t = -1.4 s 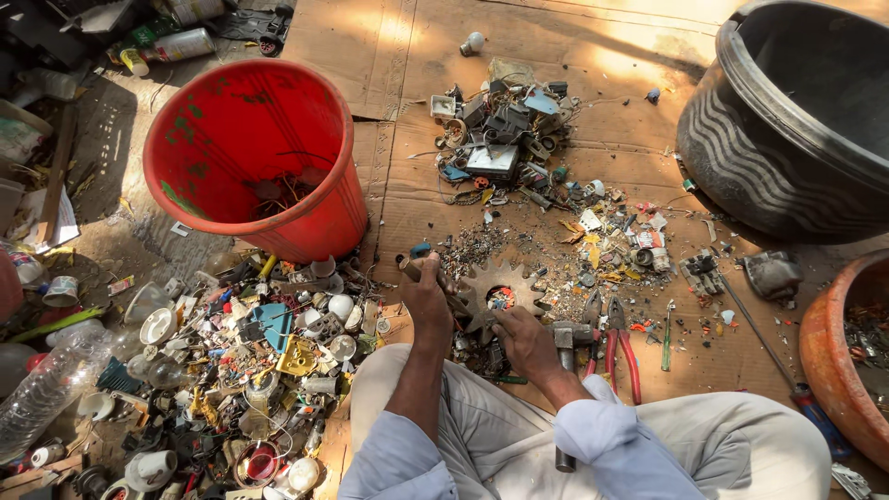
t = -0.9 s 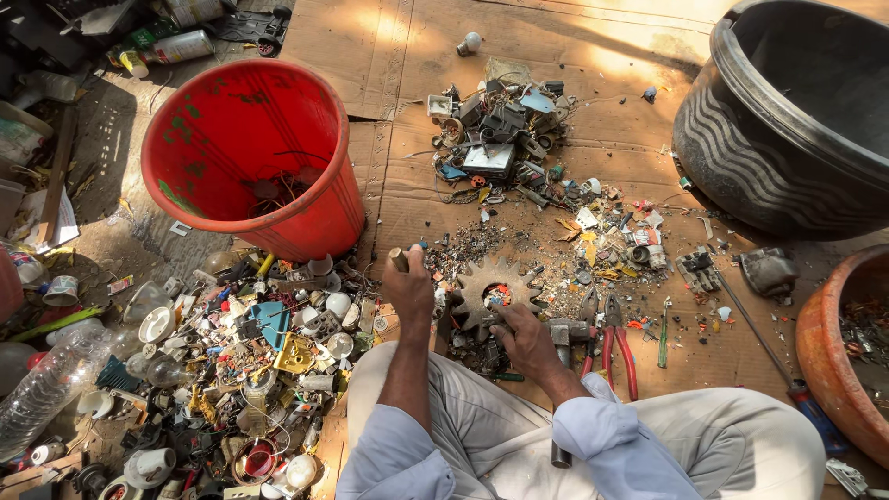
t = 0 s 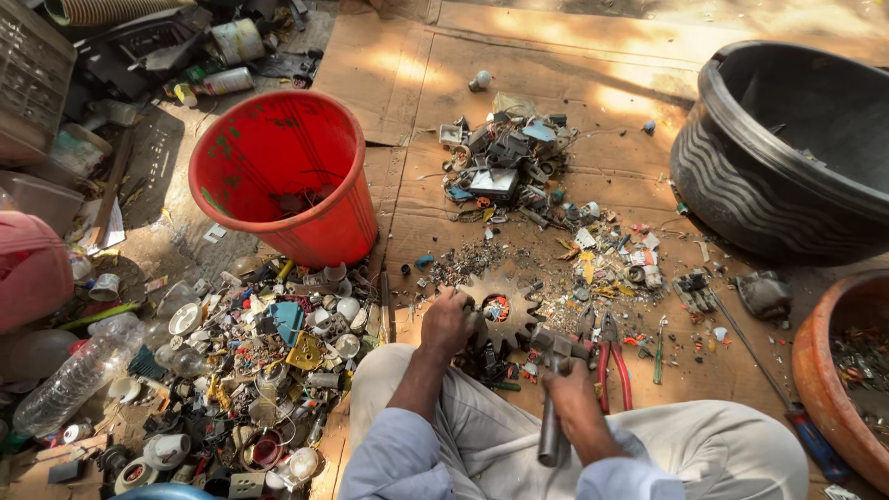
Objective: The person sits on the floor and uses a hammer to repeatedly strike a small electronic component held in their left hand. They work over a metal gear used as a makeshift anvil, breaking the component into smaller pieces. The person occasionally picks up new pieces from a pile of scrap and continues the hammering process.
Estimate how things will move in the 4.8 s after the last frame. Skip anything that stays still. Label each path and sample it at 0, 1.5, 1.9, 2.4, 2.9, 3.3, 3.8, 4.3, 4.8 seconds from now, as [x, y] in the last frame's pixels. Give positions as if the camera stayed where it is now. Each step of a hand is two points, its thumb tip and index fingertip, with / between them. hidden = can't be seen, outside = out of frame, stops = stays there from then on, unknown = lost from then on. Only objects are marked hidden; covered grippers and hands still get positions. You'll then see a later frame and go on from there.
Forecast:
metal-handled hammer: [554, 386] [508, 326] [504, 326] [503, 322] [504, 321] [517, 326] [520, 332] [509, 331] [528, 312]
small black electronic component: [472, 314] [462, 304] [461, 299] [462, 301] [464, 303] stops
left hand: [476, 315]/[468, 306] [474, 312]/[461, 296] [470, 307]/[460, 297] [471, 308]/[462, 285] [468, 307]/[464, 283] [471, 312]/[462, 295] [464, 309]/[467, 295] [472, 312]/[455, 303] [470, 314]/[461, 307]
right hand: [544, 377]/[556, 367] [502, 332]/[518, 337] [499, 329]/[516, 334] [499, 329]/[510, 328] [500, 329]/[512, 335] [513, 331]/[509, 343] [515, 334]/[512, 354] [504, 342]/[515, 350] [520, 336]/[530, 321]

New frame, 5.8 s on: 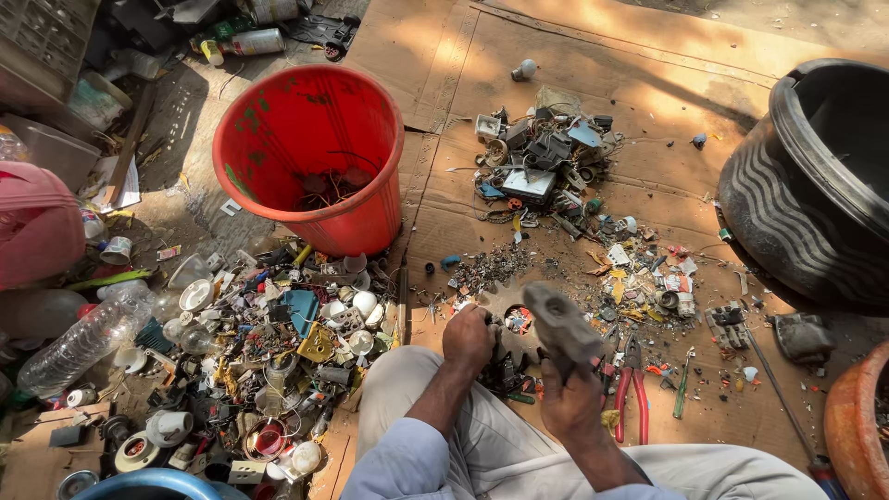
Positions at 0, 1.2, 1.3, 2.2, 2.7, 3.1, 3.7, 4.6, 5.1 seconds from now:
metal-handled hammer: [565, 354] [546, 374] [543, 370] [548, 374] stops
steel chisel: [403, 304] [403, 304] [403, 304] [403, 304] [403, 304] [403, 304] [403, 288] [504, 296] [511, 300]
small black electronic component: [492, 321] [493, 324] [494, 324] [526, 338] [518, 326] [532, 330] [540, 335] [535, 318] [535, 317]
left hand: [494, 327]/[487, 319] [484, 295]/[495, 306] [485, 297]/[498, 308] [511, 345]/[520, 332] [492, 324]/[498, 316] [472, 302]/[468, 288] [417, 279]/[400, 275] [522, 282]/[507, 304] [529, 287]/[515, 309]
right hand: [545, 361]/[551, 343] [548, 359]/[536, 381] [543, 361]/[532, 381] [517, 347]/[528, 332] [528, 343]/[532, 324] [529, 339]/[535, 326] [531, 339]/[536, 322] [546, 337]/[550, 322] [541, 338]/[548, 324]

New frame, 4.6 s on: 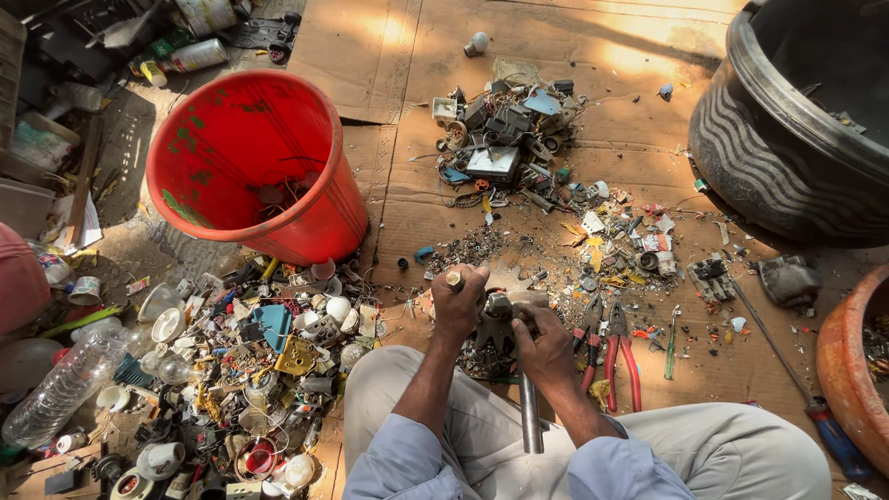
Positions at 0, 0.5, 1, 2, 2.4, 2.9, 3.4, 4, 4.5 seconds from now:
metal-handled hammer: [528, 361] [527, 360] [527, 360] [529, 359] [572, 322] [556, 305] [566, 377] [529, 377] [528, 376]
steel chisel: [461, 289] [471, 291] [495, 300] [483, 293] [488, 298] [480, 292] [478, 289] [461, 320] [463, 323]
small black electronic component: [499, 306] [500, 305] [506, 309] [506, 309] hidden hidden hidden [478, 286] [492, 304]
left hand: [483, 271]/[470, 295] [492, 274]/[482, 299] [520, 289]/[496, 304] [505, 278]/[485, 299] [513, 285]/[493, 306] [499, 279]/[488, 294] [476, 294]/[481, 281] [467, 280]/[473, 281] [480, 286]/[492, 286]
right hand: [517, 322]/[521, 307] [514, 324]/[520, 309] [520, 342]/[520, 348] [519, 335]/[516, 345] [563, 335]/[560, 332] [547, 335]/[559, 293] [560, 364]/[555, 372] [513, 374]/[519, 378] [528, 334]/[532, 318]

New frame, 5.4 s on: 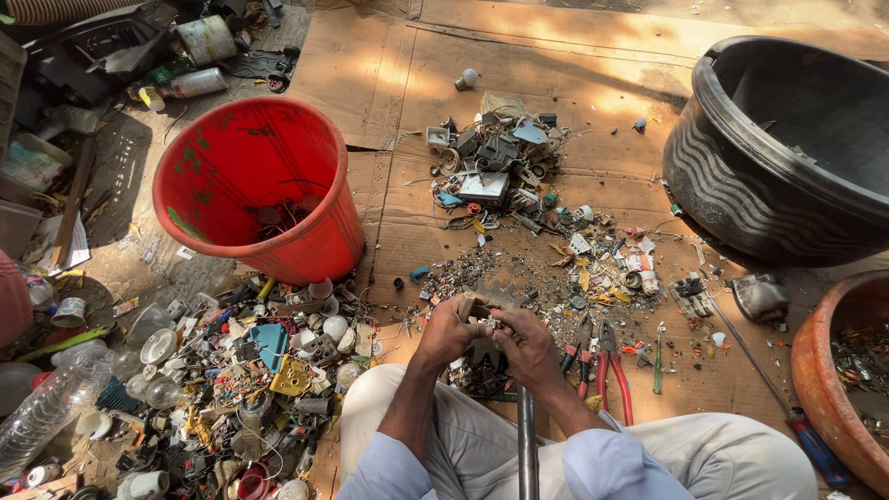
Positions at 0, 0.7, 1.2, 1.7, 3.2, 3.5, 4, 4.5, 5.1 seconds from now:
metal-handled hammer: [525, 394] [525, 394] [525, 394] [525, 394] [569, 362] [560, 340] [643, 354] [579, 361] [518, 388]
steel chisel: [468, 317] [430, 310] [451, 304] [463, 304] [485, 322] [495, 322] [489, 321] [433, 302] [431, 301]
left hand: [493, 330]/[487, 311] [443, 287]/[439, 282] [467, 291]/[464, 289] [480, 298]/[478, 295] [505, 316]/[494, 325] [511, 318]/[511, 321] [513, 316]/[497, 325] [434, 278]/[430, 293] [406, 267]/[413, 268]
right hand: [494, 334]/[493, 312] [473, 347]/[485, 340] [472, 351]/[484, 335] [474, 347]/[481, 334] [558, 371]/[554, 362] [556, 370]/[565, 322] [591, 374]/[589, 350] [572, 363]/[567, 372] [523, 367]/[539, 390]

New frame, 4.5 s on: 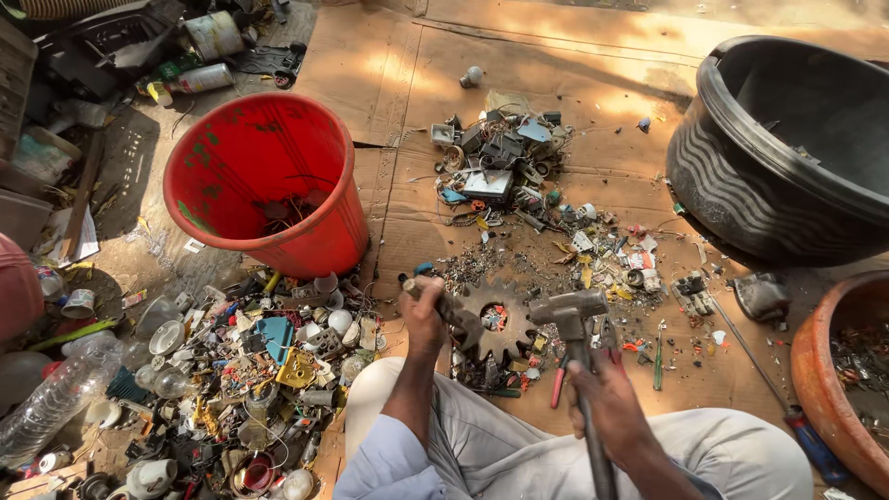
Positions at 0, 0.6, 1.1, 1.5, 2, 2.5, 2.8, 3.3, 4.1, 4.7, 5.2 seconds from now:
metal-handled hammer: [581, 364] [519, 392] [525, 397] [525, 397] [525, 397] [526, 399] [525, 399] [523, 398] [571, 369] [578, 352] [582, 376]
steel chisel: [436, 306] [434, 305] [432, 298] [416, 295] [415, 309] [460, 303] [462, 303] [464, 309] [482, 317] [489, 328] [444, 304]
small dark metal scrap part: hidden hidden [513, 229] [472, 312] [471, 325] [488, 325] [488, 325] [488, 325] hidden hidden hidden
left hand: [437, 282]/[434, 297] [410, 271]/[416, 272] [411, 266]/[415, 277] [390, 265]/[395, 278] [401, 279]/[399, 292] [477, 289]/[472, 304] [479, 290]/[474, 304] [481, 294]/[476, 312] [502, 304]/[489, 319] [511, 314]/[496, 326] [455, 288]/[453, 305]
right hand: [574, 366]/[569, 375] [525, 370]/[541, 393] [500, 239]/[504, 228] [480, 332]/[477, 320] [473, 345]/[472, 323] [511, 416]/[528, 378] [511, 405]/[530, 375] [511, 395]/[514, 402] [558, 382]/[556, 376] [559, 377]/[570, 347] [573, 384]/[567, 370]

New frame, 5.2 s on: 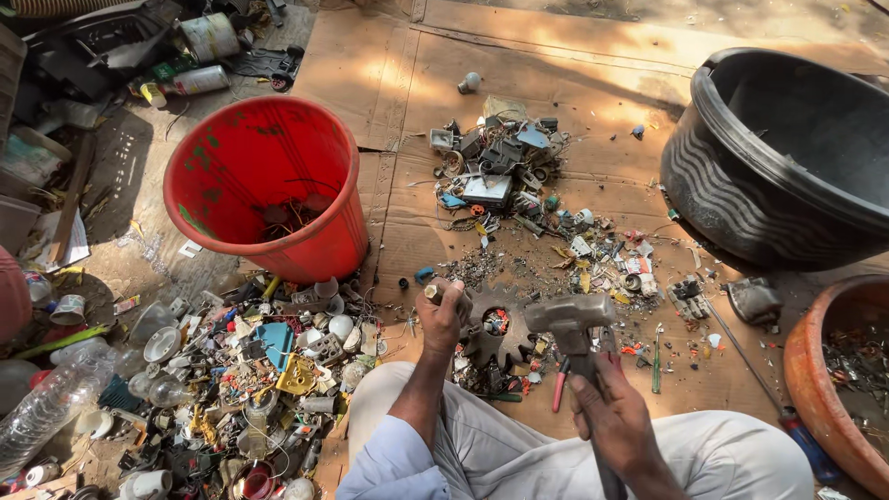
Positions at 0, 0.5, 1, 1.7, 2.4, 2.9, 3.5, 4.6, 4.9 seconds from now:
metal-handled hammer: [583, 372] [564, 392] [602, 373] [580, 349] [534, 418] [524, 414] stops
steel chisel: [444, 301] [463, 308] [484, 311] [428, 300] [338, 317] [327, 309] [347, 305] [442, 333] [466, 366]
small dark metal scrap part: hidden hidden hidden hidden hidden [370, 324] [430, 345] [518, 364] [554, 358]
left hand: [455, 286]/[453, 302] [481, 295]/[472, 312] [504, 299]/[491, 314] [434, 281]/[436, 295] [294, 295]/[303, 297] [290, 286]/[302, 283] [315, 281]/[318, 291] [437, 299]/[435, 315] [466, 326]/[463, 341]
right hand: [576, 380]/[569, 366] [558, 394]/[554, 408] [592, 387]/[597, 351] [571, 356]/[566, 353] [525, 415]/[546, 414] [384, 338]/[381, 336] [447, 363]/[441, 357] [527, 371]/[521, 344] [571, 364]/[560, 345]

